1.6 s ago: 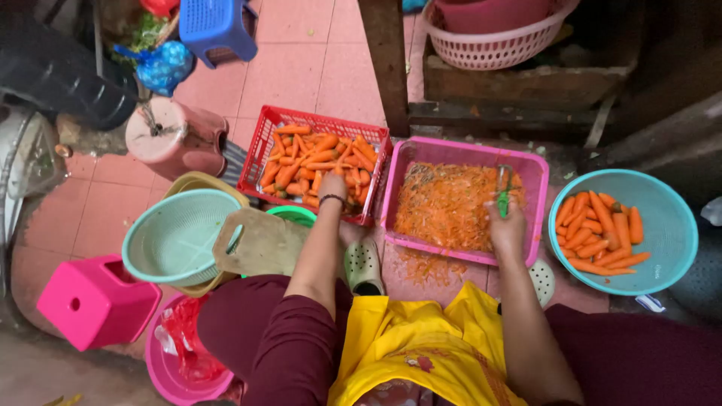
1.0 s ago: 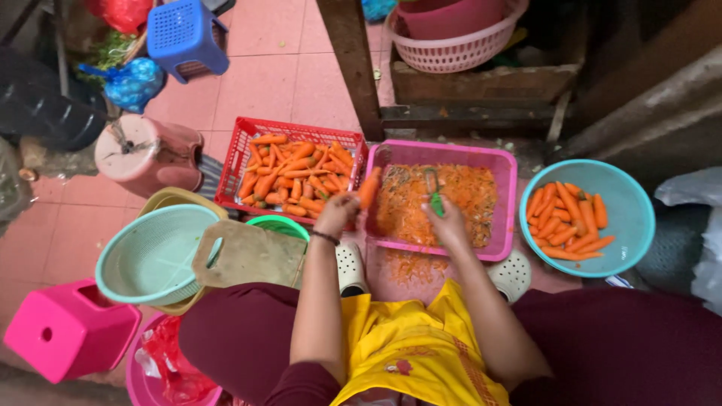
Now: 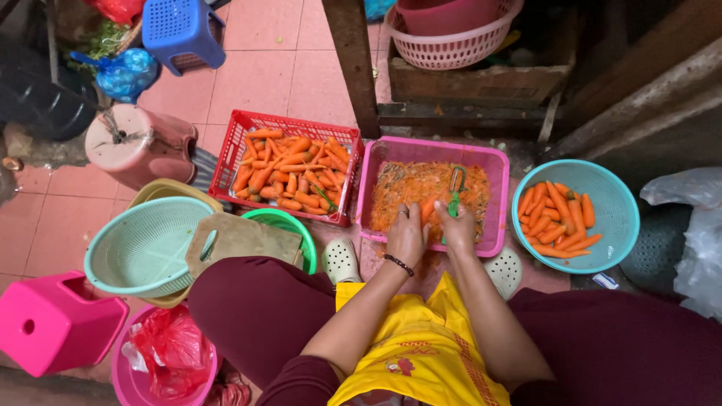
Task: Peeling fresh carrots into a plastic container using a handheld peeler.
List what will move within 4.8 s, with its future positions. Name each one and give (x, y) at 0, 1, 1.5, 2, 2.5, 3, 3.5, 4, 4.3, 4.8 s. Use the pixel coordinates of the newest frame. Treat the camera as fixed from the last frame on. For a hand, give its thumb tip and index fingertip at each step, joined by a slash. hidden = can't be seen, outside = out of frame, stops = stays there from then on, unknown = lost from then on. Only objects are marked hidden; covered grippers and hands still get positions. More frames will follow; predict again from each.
orange carrot: (420, 214) (413, 208) (418, 212) (418, 208) (414, 205) (411, 199) (414, 208) (420, 208) (408, 204) (420, 210)
green-handled peeler: (456, 193) (430, 199) (444, 196) (453, 195) (431, 196) (413, 204) (422, 200) (444, 193) (428, 199) (452, 195)
left hand: (429, 228)/(416, 209) (404, 199)/(412, 200) (403, 204)/(413, 204) (404, 199)/(414, 202) (405, 196)/(414, 200) (405, 198)/(411, 200) (406, 201)/(412, 198) (410, 204)/(417, 203) (395, 197)/(406, 197) (413, 207)/(417, 198)
right hand: (437, 200)/(442, 209) (432, 214)/(436, 214) (444, 210)/(447, 209) (448, 207)/(452, 203) (436, 212)/(438, 206) (427, 216)/(429, 213) (430, 214)/(434, 211) (446, 208)/(448, 207) (428, 215)/(435, 214) (451, 209)/(455, 211)

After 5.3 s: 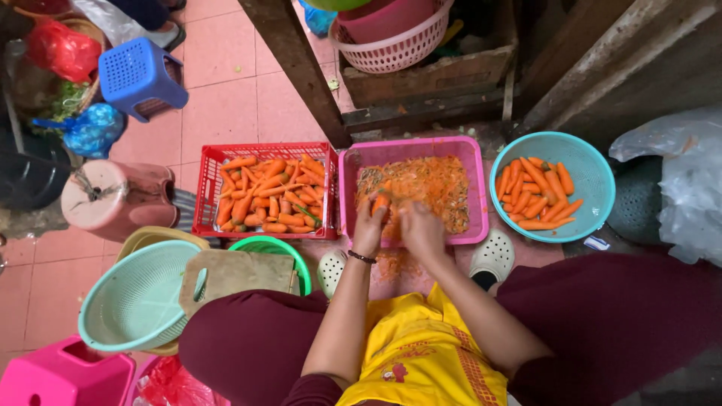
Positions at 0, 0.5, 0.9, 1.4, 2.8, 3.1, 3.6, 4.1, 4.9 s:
orange carrot: (380, 204) (383, 208) (382, 204) (393, 210) (390, 218) (387, 219) (390, 215) (397, 215) (387, 212)
green-handled peeler: (395, 200) (388, 207) (390, 205) (413, 190) (400, 208) (397, 214) (408, 200) (420, 191) (408, 200)
left hand: (384, 205)/(381, 194) (374, 204)/(378, 196) (384, 208)/(380, 196) (391, 217)/(388, 203) (389, 215)/(394, 221) (383, 214)/(387, 208) (378, 210)/(386, 204) (384, 213)/(392, 205) (374, 208)/(381, 200)
right hand: (407, 210)/(412, 206) (403, 217)/(405, 214) (403, 212)/(408, 214) (420, 205)/(425, 206) (410, 222)/(414, 218) (412, 224)/(416, 222) (416, 216)/(419, 213) (423, 206)/(428, 206) (412, 217)/(416, 212)

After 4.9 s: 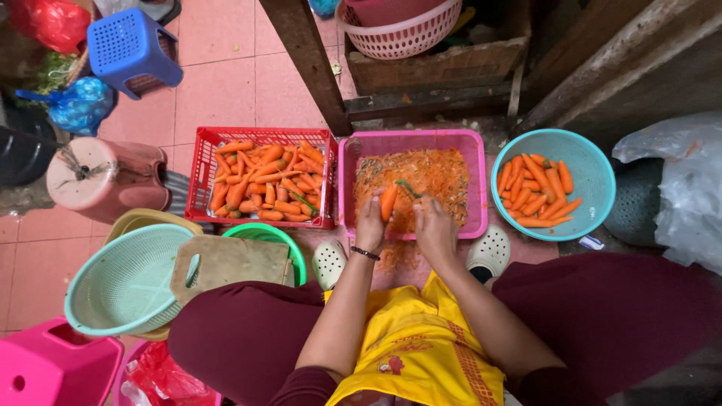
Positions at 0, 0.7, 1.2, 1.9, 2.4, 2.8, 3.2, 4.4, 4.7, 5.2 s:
orange carrot: (388, 203) (396, 206) (395, 209) (395, 205) (404, 207) (401, 208) stops
green-handled peeler: (411, 192) (416, 185) (419, 182) (428, 183) (409, 202) (407, 197) (408, 197) (414, 194) (418, 192) (412, 192)
left hand: (375, 198)/(382, 190) (385, 201)/(393, 195) (381, 201)/(392, 195) (406, 216)/(395, 196) (410, 216)/(400, 210) (405, 216)/(395, 211) (405, 218)/(395, 209) (402, 217)/(394, 210) (405, 217)/(394, 210) (409, 220)/(400, 209)
right hand: (414, 209)/(418, 204) (420, 200)/(424, 197) (422, 196)/(427, 195) (434, 200)/(436, 195) (418, 214)/(422, 212) (414, 210)/(418, 208) (413, 211)/(417, 208) (419, 208)/(423, 205) (424, 207)/(427, 203) (418, 206)/(423, 206)

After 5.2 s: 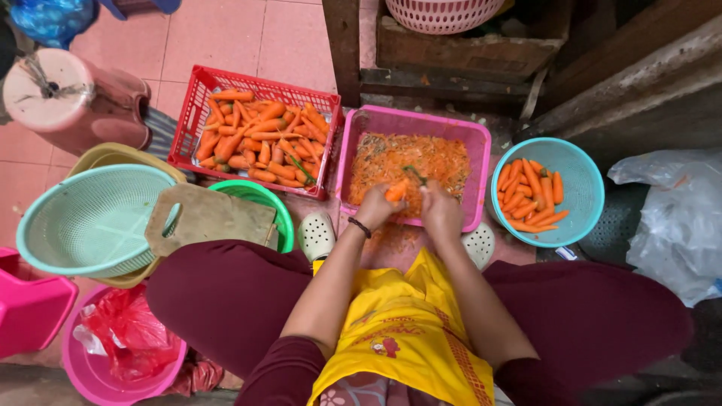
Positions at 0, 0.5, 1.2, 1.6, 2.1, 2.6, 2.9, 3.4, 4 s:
green-handled peeler: (417, 177) (423, 185) (393, 190) (398, 193) (409, 183) (399, 188) (409, 188) (427, 181) (423, 179)
left hand: (408, 206)/(399, 194) (399, 194)/(393, 174) (380, 173)/(385, 171) (376, 173)/(385, 173) (374, 175)/(383, 169) (381, 176)/(389, 172) (375, 175)/(385, 172) (387, 180)/(394, 178) (385, 179)/(395, 176)
right hand: (421, 192)/(425, 193) (412, 203)/(423, 188) (400, 202)/(403, 194) (405, 203)/(409, 196) (411, 197)/(416, 196) (409, 202)/(412, 201) (416, 203)/(418, 197) (429, 195)/(431, 189) (429, 196)/(432, 188)

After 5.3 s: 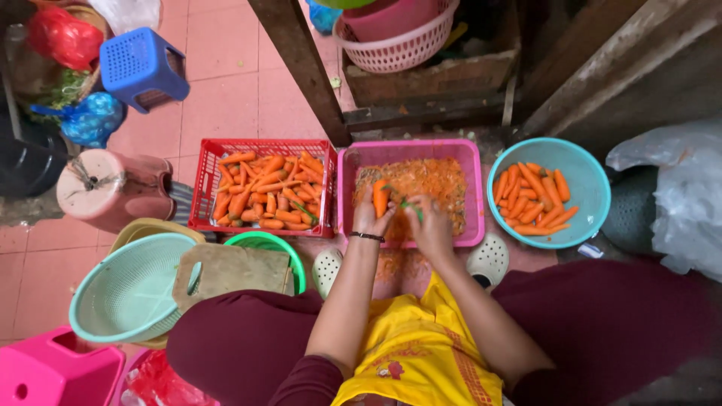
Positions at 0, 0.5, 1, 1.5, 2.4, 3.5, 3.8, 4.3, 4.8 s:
orange carrot: (380, 198) (391, 204) (400, 206) (399, 209) (390, 207) (382, 208) (373, 202) (372, 203) (380, 209)
green-handled peeler: (403, 201) (421, 187) (424, 186) (424, 189) (415, 185) (398, 196) (395, 197) (396, 186) (404, 181)
left hand: (367, 184)/(380, 185) (376, 185)/(397, 193) (386, 188)/(400, 193) (388, 186)/(398, 190) (375, 190)/(385, 187) (369, 184)/(380, 183) (361, 184)/(375, 185) (359, 186)/(370, 182) (369, 192)/(378, 189)
right hand: (407, 210)/(411, 200) (421, 197)/(425, 192) (423, 197)/(428, 192) (424, 197)/(428, 192) (418, 199)/(420, 191) (401, 202)/(406, 197) (397, 203)/(401, 198) (399, 195)/(403, 191) (406, 192)/(411, 187)

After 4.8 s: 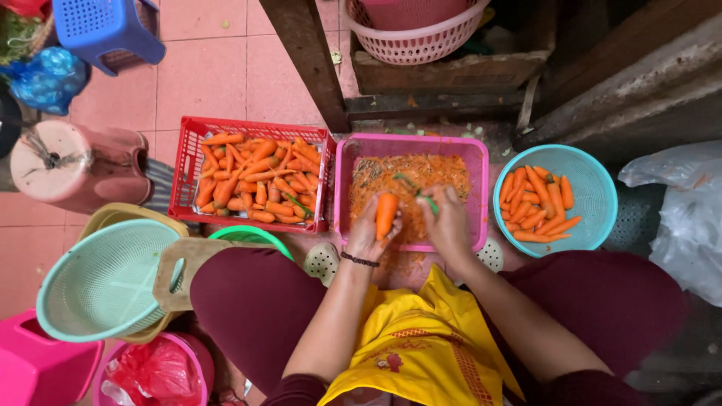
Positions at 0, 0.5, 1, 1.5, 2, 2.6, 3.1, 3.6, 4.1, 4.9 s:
green-handled peeler: (415, 191) (416, 191) (414, 189) (408, 190) (402, 199) (408, 195) (401, 203) (394, 211) (388, 217) (418, 190)
left hand: (374, 196)/(383, 193) (372, 196)/(383, 195) (374, 196)/(385, 195) (373, 195)/(383, 193) (375, 192)/(384, 191) (373, 193)/(387, 198) (371, 193)/(382, 193) (363, 191)/(372, 190) (359, 189)/(372, 188) (370, 191)/(390, 195)
right hand: (416, 203)/(422, 197) (417, 202)/(422, 196) (414, 200)/(419, 195) (411, 200)/(418, 196) (407, 209)/(414, 205) (410, 204)/(417, 200) (405, 212)/(412, 207) (399, 219)/(406, 215) (395, 224)/(401, 219) (419, 200)/(424, 196)

